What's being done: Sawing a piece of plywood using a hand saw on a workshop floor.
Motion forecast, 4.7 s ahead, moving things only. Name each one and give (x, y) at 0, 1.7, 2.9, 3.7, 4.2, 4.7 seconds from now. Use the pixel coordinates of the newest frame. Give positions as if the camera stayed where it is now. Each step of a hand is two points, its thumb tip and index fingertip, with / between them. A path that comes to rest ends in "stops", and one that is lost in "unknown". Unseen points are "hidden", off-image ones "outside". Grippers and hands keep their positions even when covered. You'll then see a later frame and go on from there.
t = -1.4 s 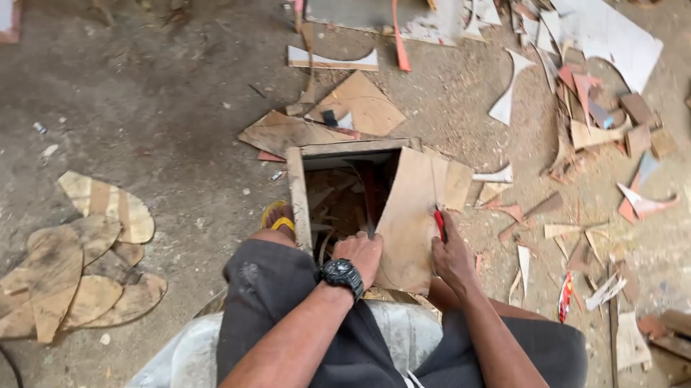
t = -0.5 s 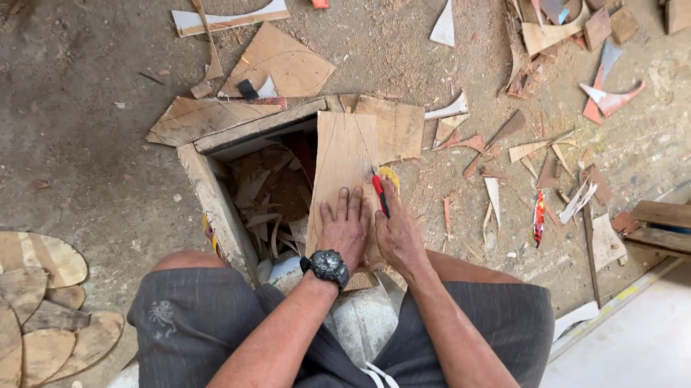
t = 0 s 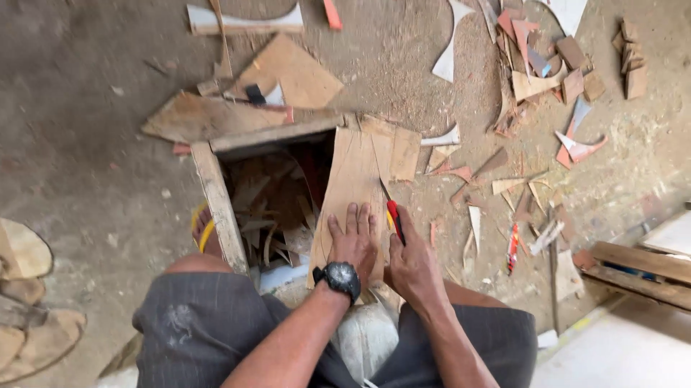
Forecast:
small hand saw with red and black handle: (391, 203) (402, 235) (405, 249) (373, 205) (375, 199) (406, 259)
right hand: (390, 236)/(394, 202) (403, 268)/(408, 233) (410, 288)/(418, 249) (372, 228)/(375, 193) (383, 223)/(386, 197) (412, 296)/(422, 257)

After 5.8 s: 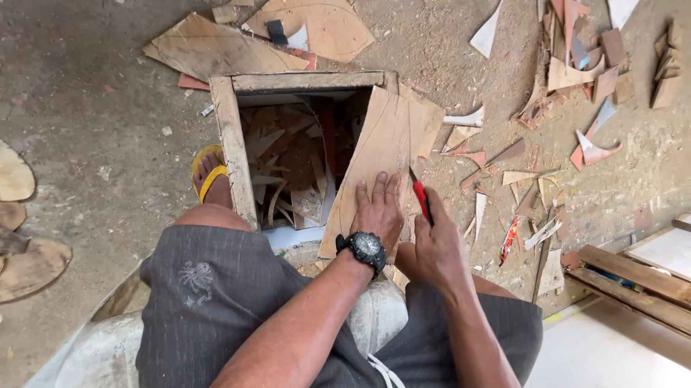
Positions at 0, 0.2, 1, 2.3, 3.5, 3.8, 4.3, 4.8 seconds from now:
small hand saw with red and black handle: (417, 184) (435, 222) (418, 188) (416, 182) (419, 186) (438, 235) (413, 177) (414, 170)
left hand: (387, 210)/(395, 183) (387, 246)/(396, 187) (386, 223)/(397, 189) (386, 211)/(400, 185) (386, 226)/(402, 186) (389, 216)/(401, 182) (388, 209)/(399, 185) (384, 216)/(400, 188)
right hand: (421, 213)/(426, 185) (438, 266)/(448, 229) (419, 217)/(428, 185) (415, 212)/(421, 181) (421, 216)/(430, 188) (440, 276)/(451, 239) (413, 204)/(418, 175) (418, 194)/(422, 169)

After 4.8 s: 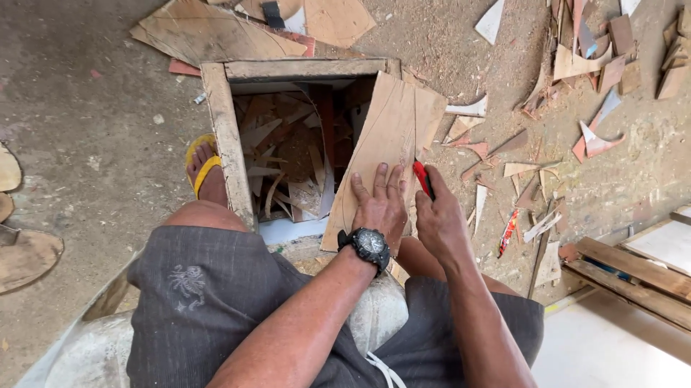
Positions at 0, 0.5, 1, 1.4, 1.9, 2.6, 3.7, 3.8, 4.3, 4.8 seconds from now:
small hand saw with red and black handle: (418, 165) (444, 232) (419, 179) (417, 174) (424, 183) (419, 186) (424, 182) (422, 180) (419, 167) (445, 230)
left hand: (386, 212)/(403, 183) (386, 221)/(404, 178) (393, 203)/(407, 180) (389, 202)/(400, 177) (396, 205)/(406, 181) (389, 184)/(360, 164) (391, 183)/(374, 171) (391, 182)/(373, 170) (384, 186)/(370, 171) (388, 177)/(374, 163)
right hand: (422, 191)/(426, 164) (446, 276)/(456, 238) (423, 209)/(426, 177) (422, 204)/(423, 176) (424, 214)/(431, 183) (417, 220)/(424, 187) (428, 216)/(434, 187) (422, 215)/(428, 185) (422, 202)/(428, 175) (448, 278)/(461, 241)

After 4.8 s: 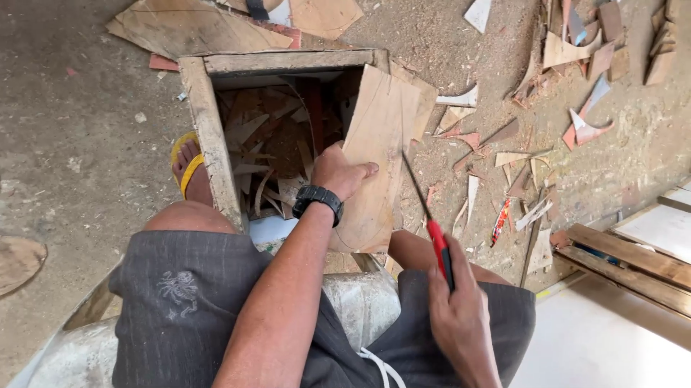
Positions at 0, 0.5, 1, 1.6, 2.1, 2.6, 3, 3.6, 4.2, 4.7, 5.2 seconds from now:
small hand saw with red and black handle: (432, 222) (406, 182) (407, 178) (408, 172) (410, 177) (436, 237) (407, 178) (406, 178) (410, 177) (433, 227) (405, 179)
right hand: (435, 270)/(448, 233) (399, 210)/(408, 177) (408, 205)/(414, 177) (406, 204)/(413, 172) (412, 212)/(420, 181) (439, 283)/(450, 247) (403, 208)/(410, 173) (403, 208)/(411, 179) (411, 211)/(419, 179) (439, 273)/(449, 237) (403, 206)/(411, 172)

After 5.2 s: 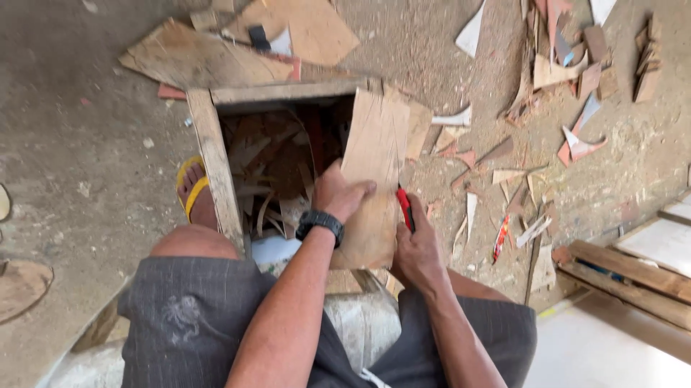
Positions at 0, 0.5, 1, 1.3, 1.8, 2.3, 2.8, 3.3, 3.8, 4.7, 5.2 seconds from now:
light brown plywood piece with pencil lines: (371, 181) (377, 180) (370, 168) (371, 169) (370, 169) (370, 169) (370, 168) (368, 172) (368, 168) (367, 165) (373, 168)
small hand saw with red and black handle: (401, 192) (408, 195) (409, 191) (428, 239) (400, 182) (407, 193) (420, 225) (401, 189) (404, 184) (432, 247) (407, 195)
left hand: (374, 182)/(356, 168) (374, 184)/(359, 168) (370, 174)/(354, 158) (369, 177)/(355, 163) (373, 179)/(354, 166) (369, 175)/(352, 163) (370, 174)/(353, 159) (368, 176)/(350, 164) (368, 173)/(351, 162) (369, 170)/(349, 160) (374, 176)/(347, 149)
right hand: (400, 218)/(406, 185) (408, 224)/(414, 193) (411, 227)/(419, 196) (432, 287)/(443, 249) (400, 214)/(405, 182) (412, 227)/(417, 195) (420, 264)/(429, 228) (407, 219)/(410, 189) (408, 218)/(417, 188) (433, 289)/(444, 247) (402, 227)/(411, 190)

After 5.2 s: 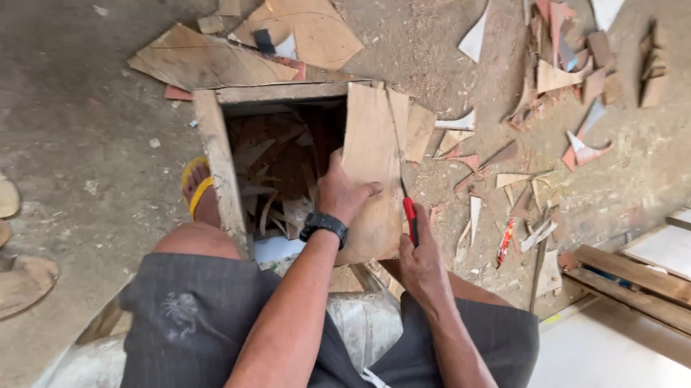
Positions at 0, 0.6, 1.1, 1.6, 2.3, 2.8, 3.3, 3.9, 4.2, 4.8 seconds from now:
small hand saw with red and black handle: (407, 200) (407, 195) (403, 186) (429, 243) (409, 195) (410, 197) (406, 190) (424, 231) (416, 206) (412, 208)
right hand: (402, 231)/(411, 195) (409, 227)/(414, 197) (407, 219)/(412, 192) (431, 280)/(440, 246) (410, 230)/(415, 195) (412, 236)/(418, 201) (404, 220)/(411, 188) (427, 274)/(436, 235) (414, 242)/(420, 206) (404, 238)/(411, 201)

